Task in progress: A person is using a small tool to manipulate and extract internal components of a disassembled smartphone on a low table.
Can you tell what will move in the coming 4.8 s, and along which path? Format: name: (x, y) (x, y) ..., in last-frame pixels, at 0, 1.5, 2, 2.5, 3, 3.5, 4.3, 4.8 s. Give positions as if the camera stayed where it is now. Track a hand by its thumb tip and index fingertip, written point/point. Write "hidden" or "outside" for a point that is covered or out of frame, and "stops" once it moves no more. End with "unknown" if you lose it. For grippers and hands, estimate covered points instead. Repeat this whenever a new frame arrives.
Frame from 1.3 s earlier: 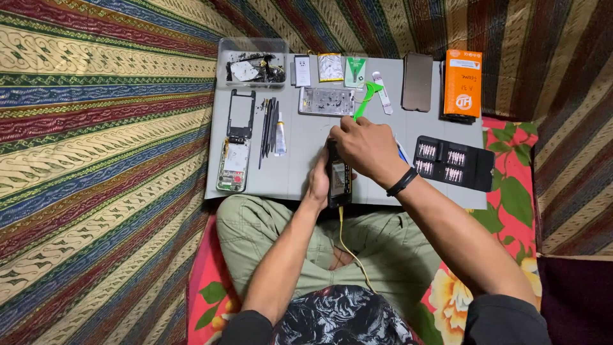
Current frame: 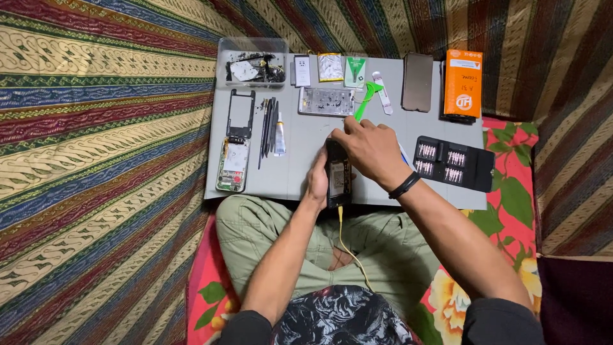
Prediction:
metal tweezers: hidden (388, 145) (348, 153) (350, 154) (357, 154) stops
right hand: (351, 135)/(344, 138) (395, 149)/(392, 142) (352, 161)/(351, 153) (352, 158)/(352, 152) (358, 160)/(357, 151) (357, 159)/(357, 151) (355, 163)/(359, 156) (360, 157)/(366, 156)

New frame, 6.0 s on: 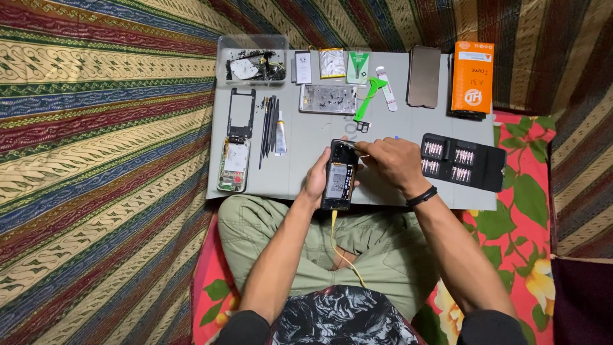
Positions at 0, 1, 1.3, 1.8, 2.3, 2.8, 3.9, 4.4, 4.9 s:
metal tweezers: (358, 149) (361, 150) (361, 150) (361, 151) (364, 149) (360, 150) (372, 137) (367, 114) (381, 133)
left hand: (328, 143)/(349, 136) (326, 141)/(354, 148) (327, 141)/(354, 148) (326, 139)/(354, 148) (326, 145)/(347, 137) (325, 142)/(351, 146) (326, 146)/(346, 139) stops
right hand: (362, 153)/(361, 147) (363, 154)/(362, 145) (362, 151)/(360, 145) (360, 151)/(360, 146) (363, 148)/(362, 144) (360, 151)/(357, 145) (366, 135)/(367, 132) (367, 119)/(369, 114) (372, 132)/(375, 128)

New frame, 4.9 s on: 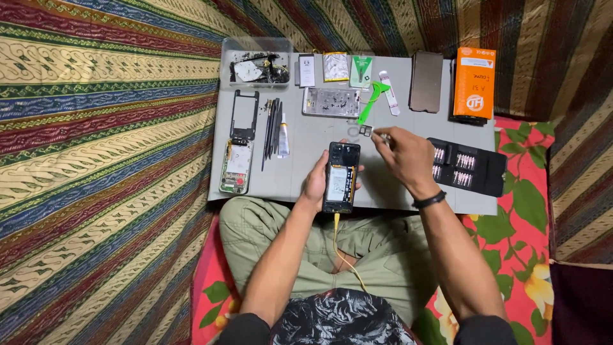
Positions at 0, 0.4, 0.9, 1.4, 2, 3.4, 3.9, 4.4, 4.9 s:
metal tweezers: (383, 137) (381, 160) (373, 160) (365, 159) (365, 159) (366, 164) (366, 162) (368, 161) (370, 115)
left hand: (325, 149)/(344, 140) (323, 146)/(350, 145) (325, 150)/(350, 152) stops
right hand: (374, 136)/(377, 132) (381, 164)/(382, 158) (375, 166)/(377, 159) (367, 165)/(367, 158) (368, 165)/(369, 158) (365, 164)/(363, 161) (364, 163)/(363, 159) (366, 163)/(363, 157) (370, 119)/(374, 119)

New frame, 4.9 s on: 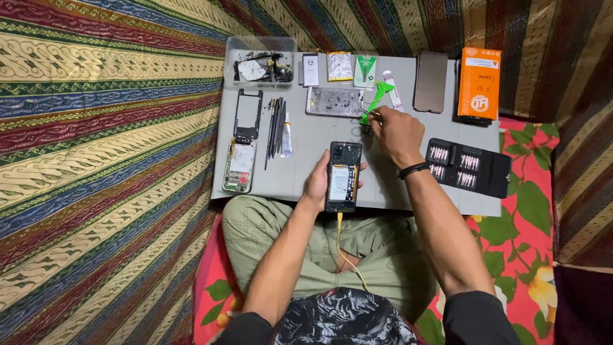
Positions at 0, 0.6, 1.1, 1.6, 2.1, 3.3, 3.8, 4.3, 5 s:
metal tweezers: (374, 115) (387, 152) (378, 176) (375, 175) (376, 175) (354, 181) (356, 185) (362, 191) (362, 192)
left hand: (326, 152)/(350, 154) (324, 151)/(348, 150) (324, 150)/(350, 149) (326, 151)/(350, 150) (324, 151)/(349, 151) (325, 156)/(345, 144) (327, 157)/(341, 145) (333, 161)/(340, 138) (333, 162)/(336, 136)
right hand: (374, 119)/(378, 119) (384, 154)/(383, 149) (378, 180)/(379, 175) (377, 181)/(379, 175) (377, 181)/(377, 175) (353, 184)/(353, 179) (356, 187)/(355, 184) (364, 192)/(359, 187) (363, 194)/(358, 188)

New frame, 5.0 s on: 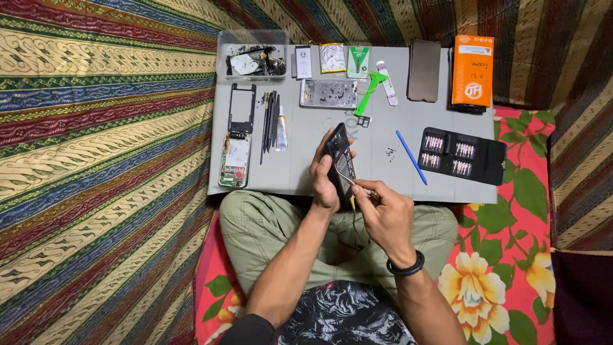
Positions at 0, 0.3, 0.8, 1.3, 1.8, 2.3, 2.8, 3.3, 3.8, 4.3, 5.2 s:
opened black smartphone: (341, 166) (341, 165) (340, 165) (339, 166) (341, 165) (341, 166) (344, 169) (352, 173) (356, 176) (354, 176) (346, 177)
metal tweezers: (357, 186) (357, 186) (357, 185) (356, 184) (357, 184) (357, 183) (358, 181) (365, 179) (370, 180) (367, 178) (368, 165)
left hand: (328, 156)/(330, 130) (327, 155)/(330, 129) (328, 154)/(328, 129) (326, 153)/(328, 131) (327, 154)/(331, 131) (328, 153)/(331, 132) (329, 148)/(336, 130) (337, 146)/(350, 133) (347, 149)/(359, 138) (343, 149)/(355, 138) (326, 145)/(350, 144)
right hand: (359, 187)/(354, 182) (357, 186)/(354, 180) (357, 185)/(353, 181) (355, 185)/(352, 180) (356, 183)/(354, 178) (355, 183)/(352, 179) (357, 182)/(354, 177) (364, 180)/(362, 173) (368, 181)/(367, 175) (366, 181)/(366, 174) (372, 168)/(371, 164)

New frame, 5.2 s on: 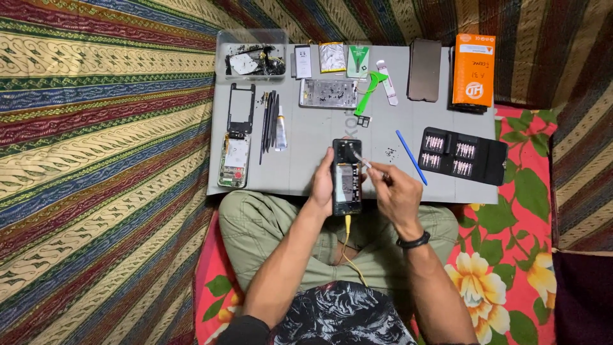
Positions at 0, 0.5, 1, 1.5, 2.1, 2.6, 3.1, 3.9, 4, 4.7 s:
opened black smartphone: (347, 177) (332, 175) stops
metal tweezers: (369, 166) (369, 104) (383, 125) (366, 170) (354, 168) (383, 160) (427, 151) (420, 152) (420, 152) (416, 154)
left hand: (326, 145)/(351, 144) (312, 146)/(332, 136) (311, 146)/(332, 137) (312, 149)/(334, 143) (312, 149)/(337, 145) (310, 151)/(334, 144) (309, 148)/(335, 141) (311, 148)/(334, 140) (310, 149)/(334, 140) (311, 152)/(329, 140)
right hand: (373, 168)/(372, 164) (367, 106)/(370, 107) (382, 129)/(384, 126) (368, 178)/(370, 174) (355, 176)/(357, 169) (384, 165)/(383, 155) (425, 155)/(431, 152) (418, 155)/(422, 150) (414, 156)/(407, 142) (353, 153)/(355, 153)

